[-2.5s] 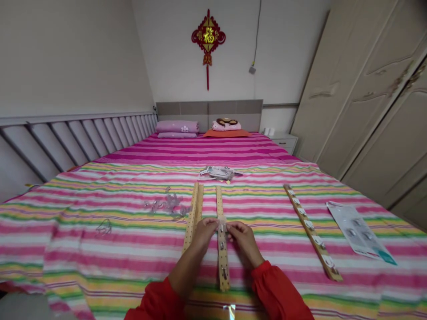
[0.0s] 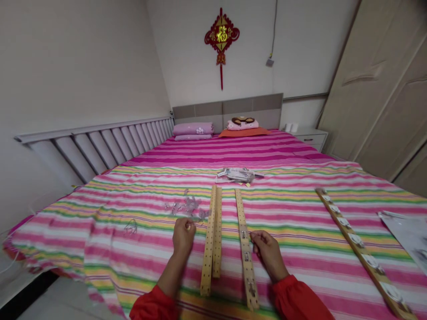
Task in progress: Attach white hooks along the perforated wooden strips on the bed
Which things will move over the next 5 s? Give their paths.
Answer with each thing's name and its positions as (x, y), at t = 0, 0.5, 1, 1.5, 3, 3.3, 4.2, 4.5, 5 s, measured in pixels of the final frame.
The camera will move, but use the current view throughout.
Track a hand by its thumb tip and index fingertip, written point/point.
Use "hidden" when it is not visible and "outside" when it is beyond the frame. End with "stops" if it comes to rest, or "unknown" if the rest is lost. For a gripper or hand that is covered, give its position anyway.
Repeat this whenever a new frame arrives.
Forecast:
clear adhesive hook: (189, 222) (186, 216) (209, 226) (239, 242) (242, 215) (242, 217) stops
left hand: (192, 224)/(193, 223) (186, 218)/(184, 221) (206, 226)/(207, 227) (227, 238)/(234, 236) (240, 214)/(238, 214) (240, 214)/(238, 215) (241, 215)/(237, 216) (240, 217)/(239, 216) (207, 216)/(209, 215)
right hand: (251, 232)/(252, 236) (251, 232)/(252, 236) (252, 232)/(253, 236) (245, 240)/(240, 239) (245, 214)/(247, 218) (245, 215)/(247, 219) (244, 215)/(246, 216) (244, 215)/(245, 216) (249, 215)/(251, 222)

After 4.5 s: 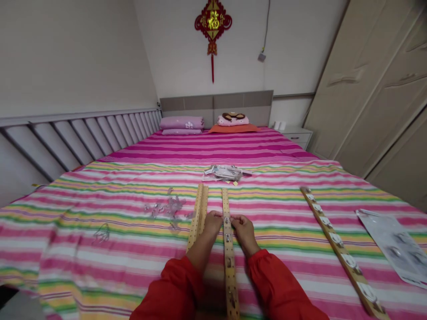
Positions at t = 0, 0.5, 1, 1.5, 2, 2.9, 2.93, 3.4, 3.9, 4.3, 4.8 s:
clear adhesive hook: hidden (186, 215) (185, 214) (182, 219) (220, 247) (230, 259) (230, 259) (228, 262) (228, 270) (228, 275) (233, 247)
left hand: (225, 218)/(224, 218) (190, 219)/(192, 218) (185, 217)/(188, 219) (182, 222)/(181, 226) (218, 252)/(216, 254) (225, 261)/(219, 260) (226, 262)/(220, 261) (223, 266)/(218, 268) (222, 271)/(219, 273) (219, 271)/(223, 278) (230, 250)/(227, 247)
right hand: (229, 217)/(231, 217) (234, 217)/(236, 224) (234, 218)/(236, 225) (234, 224)/(236, 230) (229, 250)/(227, 233) (237, 257)/(233, 256) (236, 258)/(233, 256) (226, 270)/(235, 237) (238, 263)/(233, 257) (233, 271)/(231, 282) (241, 250)/(241, 252)

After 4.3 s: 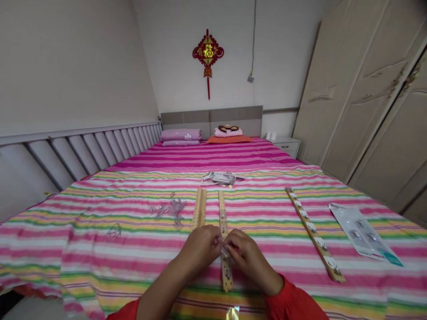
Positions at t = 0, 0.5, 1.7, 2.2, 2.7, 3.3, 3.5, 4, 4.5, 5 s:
clear adhesive hook: (223, 247) (227, 230) (222, 204) stops
clear adhesive hook: hidden hidden hidden hidden hidden hidden hidden (175, 221) (175, 221) (184, 235)
left hand: (216, 245)/(219, 249) (224, 232)/(223, 231) (219, 204)/(218, 205) (221, 205)/(219, 207) (212, 203)/(212, 205) (175, 235)/(181, 223) (175, 236)/(180, 223) (174, 228)/(177, 223) (169, 226)/(170, 225) (179, 239)/(179, 239)
right hand: (226, 244)/(225, 251) (232, 229)/(233, 233) (225, 202)/(227, 203) (224, 203)/(227, 204) (227, 202)/(230, 206) (231, 225)/(232, 228) stops

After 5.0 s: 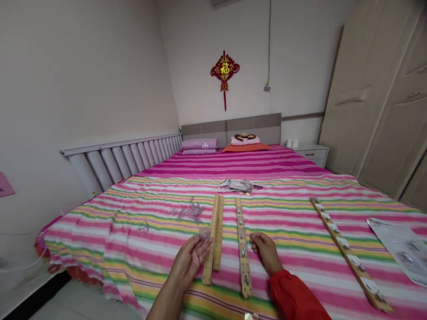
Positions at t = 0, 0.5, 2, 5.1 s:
clear adhesive hook: (204, 234) (221, 237) (238, 220) (239, 199)
left hand: (199, 238)/(199, 237) (215, 238)/(214, 237) (234, 217)/(232, 220) (236, 199)/(235, 202)
right hand: (250, 233)/(252, 237) (251, 232)/(252, 236) (251, 229)/(251, 229) (254, 217)/(256, 224)

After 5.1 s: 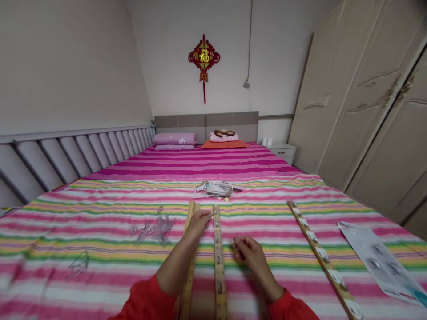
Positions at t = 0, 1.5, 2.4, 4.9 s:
perforated wooden strip with clear hooks: (219, 266) hidden (314, 261) (303, 244)
left hand: (213, 213)/(212, 215) (213, 302)/(213, 280) unknown

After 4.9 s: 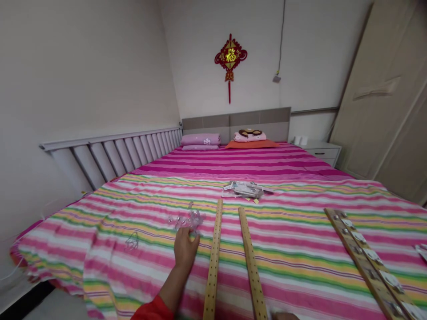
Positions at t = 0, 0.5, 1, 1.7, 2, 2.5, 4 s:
clear adhesive hook: (193, 231) (192, 230) (195, 237) (200, 246) (201, 247) (202, 245) (264, 316)
clear adhesive hook: hidden (188, 227) (188, 238) (194, 245) (191, 241) (180, 230) (205, 258)
left hand: (196, 233)/(193, 232) (188, 231)/(189, 232) (187, 238)/(188, 239) (187, 249)/(191, 247) (185, 244)/(188, 244) (174, 238)/(176, 236) (260, 297)/(253, 287)

